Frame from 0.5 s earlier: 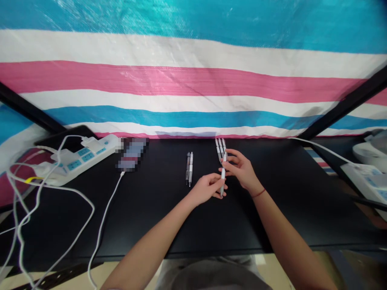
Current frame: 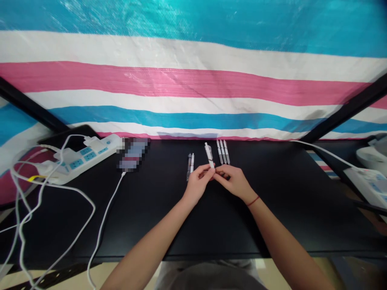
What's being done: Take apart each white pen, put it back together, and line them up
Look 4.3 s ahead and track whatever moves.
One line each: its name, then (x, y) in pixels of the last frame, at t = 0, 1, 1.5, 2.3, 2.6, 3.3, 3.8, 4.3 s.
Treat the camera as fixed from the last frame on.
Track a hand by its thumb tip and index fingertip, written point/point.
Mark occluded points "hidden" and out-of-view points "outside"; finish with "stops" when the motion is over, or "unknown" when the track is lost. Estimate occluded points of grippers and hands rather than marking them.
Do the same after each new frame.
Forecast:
white pen: (210, 157) (230, 151) stops
white pen: (192, 165) (192, 165) (193, 166) (214, 168) (215, 168) (218, 161) stops
left hand: (214, 169)/(214, 164) (200, 166)/(202, 164) (195, 171)/(191, 167) (208, 171)/(209, 173) (208, 171)/(208, 177) (204, 165)/(205, 162) (203, 164)/(205, 162) (203, 162)/(204, 161)
right hand: (214, 176)/(212, 175) (233, 159)/(233, 162) (236, 160)/(234, 160) (228, 161)/(226, 165) (230, 166)/(228, 163) (234, 161)/(231, 155) (233, 160)/(232, 157) (234, 158)/(230, 163)

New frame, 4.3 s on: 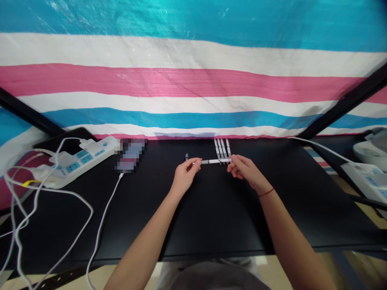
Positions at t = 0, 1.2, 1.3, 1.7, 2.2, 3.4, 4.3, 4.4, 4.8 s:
white pen: (213, 161) (214, 161) (214, 162) (230, 157) (233, 150) (226, 156) (216, 159) stops
left hand: (200, 162)/(202, 161) (200, 162)/(202, 159) (200, 163)/(203, 160) (196, 159)/(198, 157) (195, 159)/(195, 156) (199, 162)/(199, 159) stops
right hand: (232, 157)/(228, 162) (231, 158)/(229, 162) (231, 159)/(231, 165) (238, 157)/(237, 155) (246, 152)/(245, 150) (238, 155)/(236, 151) (234, 161)/(232, 156) (234, 162)/(232, 157) (235, 156)/(233, 161)

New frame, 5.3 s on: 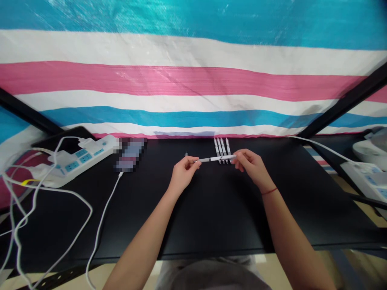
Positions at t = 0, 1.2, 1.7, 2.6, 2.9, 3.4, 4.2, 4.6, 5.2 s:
white pen: (216, 159) (216, 156) (217, 157) (221, 169) (221, 172) (221, 173) (222, 173) stops
left hand: (200, 163)/(199, 160) (199, 161)/(198, 158) (199, 161)/(199, 159) (224, 183)/(223, 179) (225, 183)/(224, 179) (225, 182)/(222, 182) (226, 183)/(224, 183) stops
right hand: (237, 154)/(235, 157) (238, 154)/(235, 158) (235, 157)/(233, 152) (222, 167)/(223, 150) (222, 167)/(222, 151) (222, 166)/(222, 150) (221, 166)/(222, 152) (221, 165)/(221, 152) (220, 167)/(218, 155)

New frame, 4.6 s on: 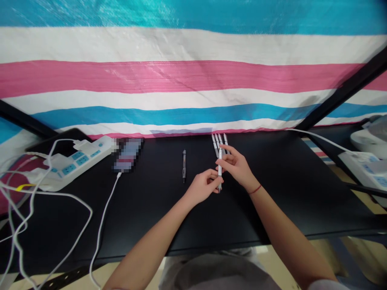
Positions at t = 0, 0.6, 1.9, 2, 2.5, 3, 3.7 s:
white pen: (220, 169) (219, 172) (234, 146) (232, 146) (228, 145) stops
dark gray pen: (184, 166) (184, 166) (184, 166) (184, 166) (185, 161) (201, 157) (205, 162)
left hand: (224, 179)/(222, 180) (224, 180)/(221, 181) (194, 160)/(194, 153) (189, 159)/(190, 154) (187, 164)/(184, 158) (197, 162)/(200, 157) (202, 166)/(202, 166)
right hand: (219, 161)/(219, 148) (218, 163)/(216, 151) (238, 154)/(239, 157) (234, 154)/(235, 158) (230, 153)/(229, 156) (222, 153)/(222, 151) (216, 160)/(215, 160)

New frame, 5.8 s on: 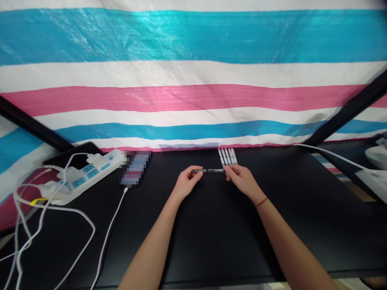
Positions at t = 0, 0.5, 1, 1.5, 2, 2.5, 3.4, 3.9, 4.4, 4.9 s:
dark gray pen: (210, 171) (213, 168) (207, 165) (208, 164) (212, 166) (211, 167) (211, 167) (211, 168) (212, 170) (228, 180)
left hand: (202, 173)/(202, 169) (201, 171)/(201, 168) (196, 168)/(196, 163) (198, 168)/(195, 165) (199, 169)/(197, 165) (198, 168)/(198, 164) (199, 169)/(199, 165) (199, 169)/(200, 166) (201, 171)/(201, 169) (223, 192)/(227, 186)
right hand: (225, 168)/(226, 173) (228, 166)/(229, 167) (241, 160)/(242, 158) (240, 161)/(241, 159) (232, 165)/(232, 163) (230, 166)/(227, 164) (231, 165)/(229, 165) (231, 165)/(230, 169) (228, 168)/(227, 168) (231, 166)/(233, 156)

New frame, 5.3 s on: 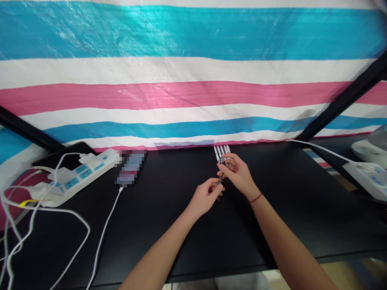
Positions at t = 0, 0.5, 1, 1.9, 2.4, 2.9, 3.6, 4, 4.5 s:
dark gray pen: (221, 177) (221, 179) (220, 180) (221, 180) (221, 180) (221, 179) (204, 162) (237, 159) (235, 158)
left hand: (223, 187)/(224, 184) (226, 186)/(224, 185) (225, 187)/(224, 186) (225, 187)/(224, 186) (225, 187)/(224, 186) (225, 187)/(224, 185) (214, 177)/(211, 170) (215, 178)/(214, 173) (206, 176)/(210, 174)
right hand: (219, 166)/(222, 158) (220, 167)/(221, 158) (220, 167)/(221, 158) (221, 167)/(222, 158) (221, 167)/(223, 158) (221, 167)/(222, 157) (215, 174)/(215, 173) (240, 162)/(240, 165) (239, 162)/(238, 164)

